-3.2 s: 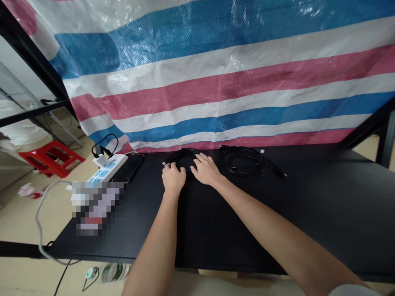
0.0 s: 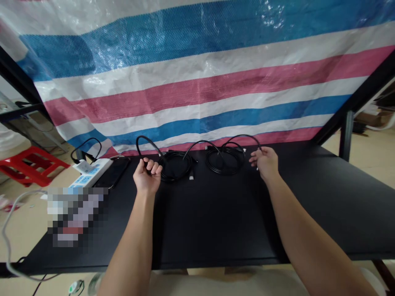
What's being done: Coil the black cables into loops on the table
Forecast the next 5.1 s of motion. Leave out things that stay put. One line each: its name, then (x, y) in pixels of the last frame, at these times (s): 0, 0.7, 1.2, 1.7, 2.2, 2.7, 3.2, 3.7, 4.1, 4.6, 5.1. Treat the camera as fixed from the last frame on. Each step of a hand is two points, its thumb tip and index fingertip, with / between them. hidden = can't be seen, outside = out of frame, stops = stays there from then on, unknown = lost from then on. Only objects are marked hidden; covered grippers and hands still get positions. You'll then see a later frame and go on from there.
black cable: (201, 148) (197, 149) (195, 149) (203, 144) (203, 152) (205, 154) (213, 156) (203, 166) (200, 169) (195, 171) (190, 172)
left hand: (141, 159)/(144, 162) (133, 163)/(133, 167) unknown
right hand: (253, 150)/(257, 152) (271, 140)/(268, 148) (228, 153)/(244, 150) (251, 140)/(249, 151) (226, 146)/(232, 157) (223, 162)/(220, 164) (223, 150)/(235, 163) (219, 162)/(229, 179) (211, 159)/(219, 178) (199, 168)/(205, 175) (201, 169)/(206, 172)

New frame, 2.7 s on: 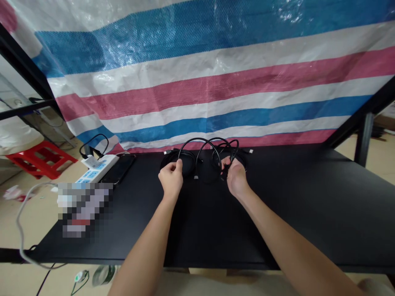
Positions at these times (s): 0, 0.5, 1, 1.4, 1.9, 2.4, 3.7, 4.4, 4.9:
black cable: (211, 154) (219, 155) (209, 166) (206, 169) (200, 170) (195, 172) (179, 162) stops
left hand: (179, 159)/(182, 170) (187, 164)/(183, 154) (184, 166)/(194, 160) (183, 156)/(192, 161) (189, 160)/(181, 166) (188, 161)/(184, 158) (174, 168)/(164, 158) (180, 171)/(178, 167) (183, 173)/(190, 169)
right hand: (231, 162)/(226, 165) (231, 150)/(243, 163) (226, 162)/(236, 180) (218, 158)/(225, 179) (205, 167)/(211, 174) (207, 169)/(212, 172) (189, 158)/(189, 161) (185, 164)/(184, 159) (200, 163)/(197, 157)

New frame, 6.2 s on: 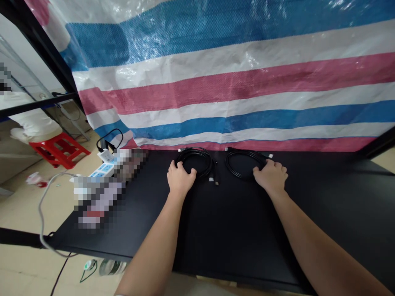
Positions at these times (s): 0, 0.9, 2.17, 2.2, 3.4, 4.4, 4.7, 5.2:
black cable: (245, 164) (245, 164) (247, 165) (247, 165) (236, 158) (232, 150) (231, 148) (227, 148)
left hand: (192, 169)/(184, 163) (181, 162)/(174, 156) (187, 165)/(176, 157) (187, 165)/(176, 157) (185, 149)/(188, 167) (155, 149)/(160, 158) (153, 149)/(158, 158) (166, 146)/(172, 157)
right hand: (253, 165)/(259, 162) (256, 166)/(259, 164) (264, 159)/(265, 160) (264, 158)/(265, 158) (288, 148)/(289, 152) (286, 150)/(296, 157) (300, 142)/(293, 151) (275, 142)/(268, 154)

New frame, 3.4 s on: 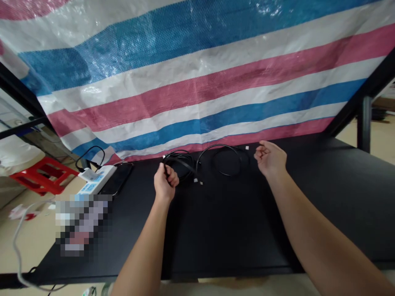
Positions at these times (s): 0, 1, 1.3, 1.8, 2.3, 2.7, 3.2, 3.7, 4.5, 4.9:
black cable: (211, 158) (207, 150) (204, 149) (201, 150) (214, 152) (218, 152) (197, 170) (188, 171) (178, 167) (178, 168)
left hand: (161, 158)/(166, 175) (133, 162)/(138, 171) (131, 163)/(136, 171) (143, 158)/(149, 167) (170, 158)/(171, 167) (181, 162)/(176, 176) (178, 162)/(177, 171) (172, 163)/(168, 160) (166, 171)/(162, 165) (165, 172)/(163, 168)
right hand: (258, 141)/(259, 144) (257, 142)/(266, 147) (264, 134)/(261, 143) (243, 137)/(241, 149) (239, 138)/(242, 151) (229, 157)/(237, 156) (206, 163)/(212, 167) (200, 163)/(201, 171) (182, 161)/(181, 161) (176, 188)/(182, 174)

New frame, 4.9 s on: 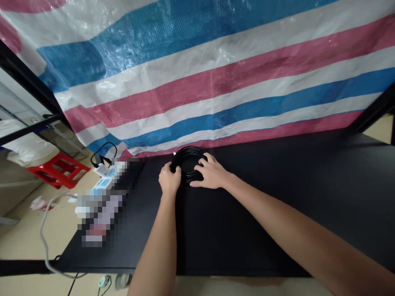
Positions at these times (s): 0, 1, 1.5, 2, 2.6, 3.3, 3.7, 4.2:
black cable: (189, 164) (243, 155) (246, 155) (246, 155) (244, 145) (227, 148) (208, 146) (206, 147)
black cable: (189, 168) (242, 160) (246, 158) (246, 158) (246, 158) (246, 158) hidden hidden
left hand: (177, 167)/(175, 164) (175, 165)/(173, 164) (164, 167)/(165, 177) (178, 169)/(177, 169) (188, 166)/(186, 165) (182, 153)/(184, 168) (159, 156)/(164, 166) (157, 163)/(159, 168)
right hand: (190, 184)/(194, 170) (256, 149)/(252, 148) (278, 148)/(273, 145) (270, 149)/(268, 150) (263, 141)/(260, 140) (285, 134)/(275, 138) (263, 149)/(261, 151) (266, 150)/(262, 150)

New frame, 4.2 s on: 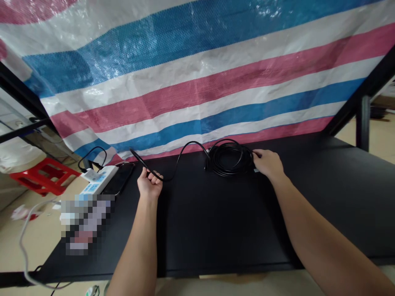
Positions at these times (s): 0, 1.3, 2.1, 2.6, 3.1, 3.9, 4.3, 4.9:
black cable: (194, 151) (200, 156) (209, 153) (202, 150) (199, 153) (211, 153) (214, 159) (197, 170)
left hand: (145, 168)/(147, 172) (159, 166)/(163, 170) (159, 168)/(160, 171) (148, 174)/(144, 179) (152, 168)/(152, 172) (165, 162)/(165, 174) (172, 163)/(172, 181) (180, 162)/(181, 167)
right hand: (249, 154)/(246, 154) (246, 158)/(245, 155) (278, 145)/(273, 150) (271, 142)/(273, 143) (228, 156)/(242, 151) (209, 172)/(226, 162) (229, 146)/(232, 156) (203, 167)/(212, 172)

